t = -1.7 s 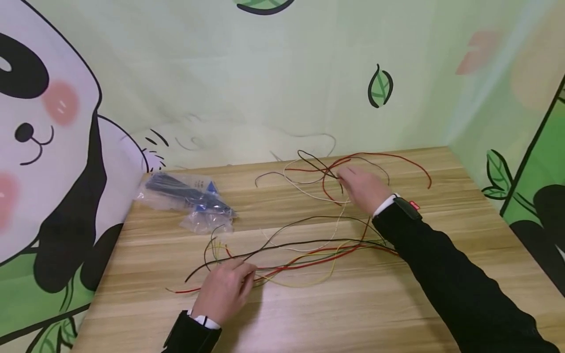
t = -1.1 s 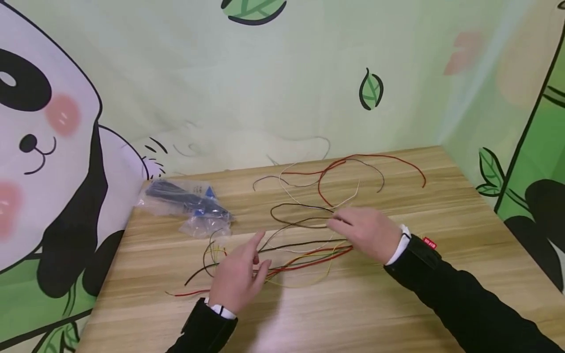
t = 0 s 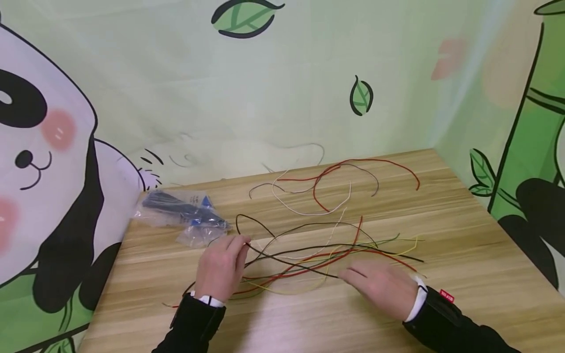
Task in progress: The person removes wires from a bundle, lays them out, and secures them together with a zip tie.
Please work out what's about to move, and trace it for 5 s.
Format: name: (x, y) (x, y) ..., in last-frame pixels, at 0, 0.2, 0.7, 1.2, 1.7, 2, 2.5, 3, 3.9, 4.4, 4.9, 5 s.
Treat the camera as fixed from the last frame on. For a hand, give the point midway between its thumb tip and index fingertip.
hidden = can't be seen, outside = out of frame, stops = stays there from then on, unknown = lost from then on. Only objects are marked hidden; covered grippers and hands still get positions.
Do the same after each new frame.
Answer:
black wire: (267, 255) (274, 255) (284, 249) (289, 243) (291, 242) (288, 248) (286, 249) (293, 250) (298, 247) (297, 251) stops
left hand: (249, 237) (240, 237) (239, 250) (228, 255) (208, 264) (197, 266) (187, 267) (207, 264) (230, 276) (227, 265) (256, 232) (258, 232)
right hand: (335, 267) (341, 256) (351, 229) (366, 215) (370, 216) (362, 226) (359, 229) (367, 225) (366, 238) (355, 222) (293, 210) (290, 210)

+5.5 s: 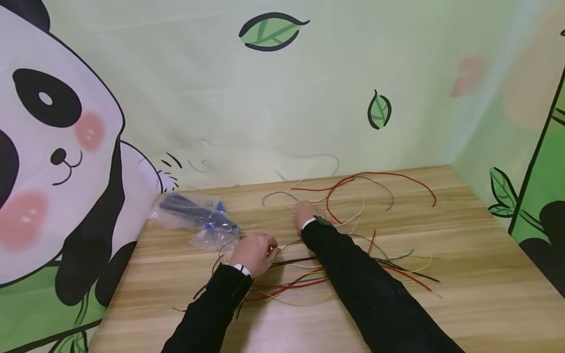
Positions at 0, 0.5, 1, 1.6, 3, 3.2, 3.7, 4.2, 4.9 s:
white wire: (316, 216) (319, 213) (339, 164) (338, 211) (311, 264) (312, 259) (313, 250) (310, 249) (307, 249)
left hand: (275, 244) (275, 249) (271, 253) (274, 230) (289, 255) (283, 257) (272, 261) (253, 265) (228, 267)
right hand: (293, 213) (302, 205) (322, 172) (324, 196) (315, 251) (323, 246) (340, 231) (361, 227) (378, 228)

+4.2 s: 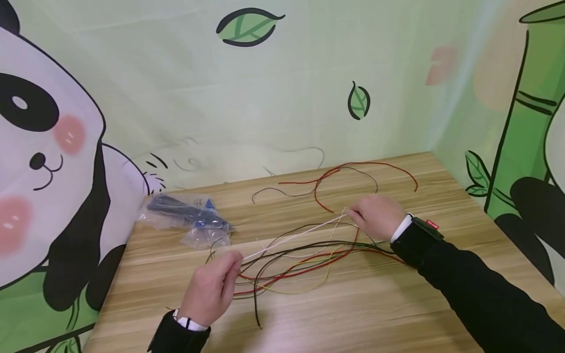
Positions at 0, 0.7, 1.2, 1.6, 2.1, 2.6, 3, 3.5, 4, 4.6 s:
white wire: (294, 236) (292, 238) (296, 245) (298, 258) (301, 264) (299, 269) (295, 272) stops
left hand: (241, 256) (217, 261) (213, 266) (217, 265) (222, 272) (221, 269) (221, 270) (224, 271) (229, 268) (236, 270)
right hand: (345, 215) (362, 215) (374, 217) (373, 229) (368, 238) (374, 213) (358, 224) (307, 222) (308, 203) (308, 201)

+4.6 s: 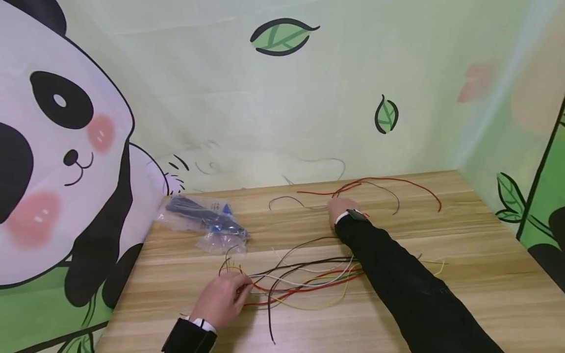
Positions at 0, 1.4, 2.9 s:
long red wire: (370, 177) (329, 142) (452, 103)
right hand: (326, 212) (344, 137) (412, 96)

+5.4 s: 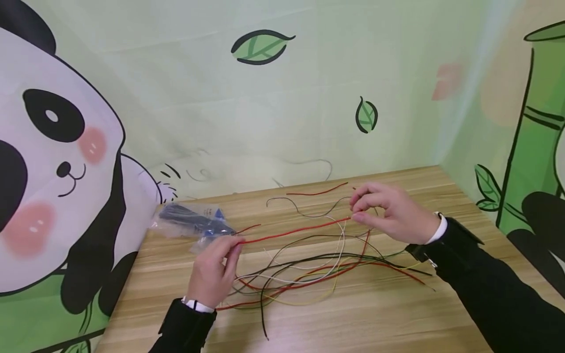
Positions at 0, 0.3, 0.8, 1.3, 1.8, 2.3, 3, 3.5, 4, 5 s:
long red wire: (305, 229) (306, 227) (308, 239) (309, 239) (305, 243) (304, 250) stops
left hand: (244, 238) (250, 247) (259, 262) (245, 265) (221, 267) (206, 275) (215, 279) (212, 271) (230, 274) (275, 283)
right hand: (345, 217) (348, 206) (355, 202) (363, 207) (380, 213) (390, 223) (381, 243) (383, 233) (381, 219) (364, 212)

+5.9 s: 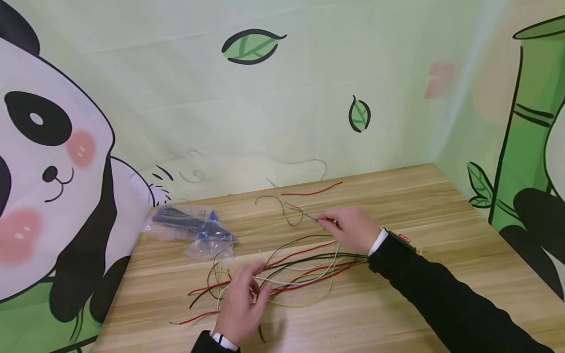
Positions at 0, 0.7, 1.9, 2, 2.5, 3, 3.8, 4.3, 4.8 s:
thin gray-purple wire: (298, 222) (290, 283) (297, 255) (299, 254) (298, 251) (299, 252) (302, 260) stops
left hand: (267, 266) (279, 277) (228, 265) (224, 266) (213, 267) (205, 269) (213, 274) (214, 273) (195, 275)
right hand: (312, 220) (301, 274) (364, 234) (367, 233) (379, 228) (384, 225) (382, 233) (381, 236) (379, 232)

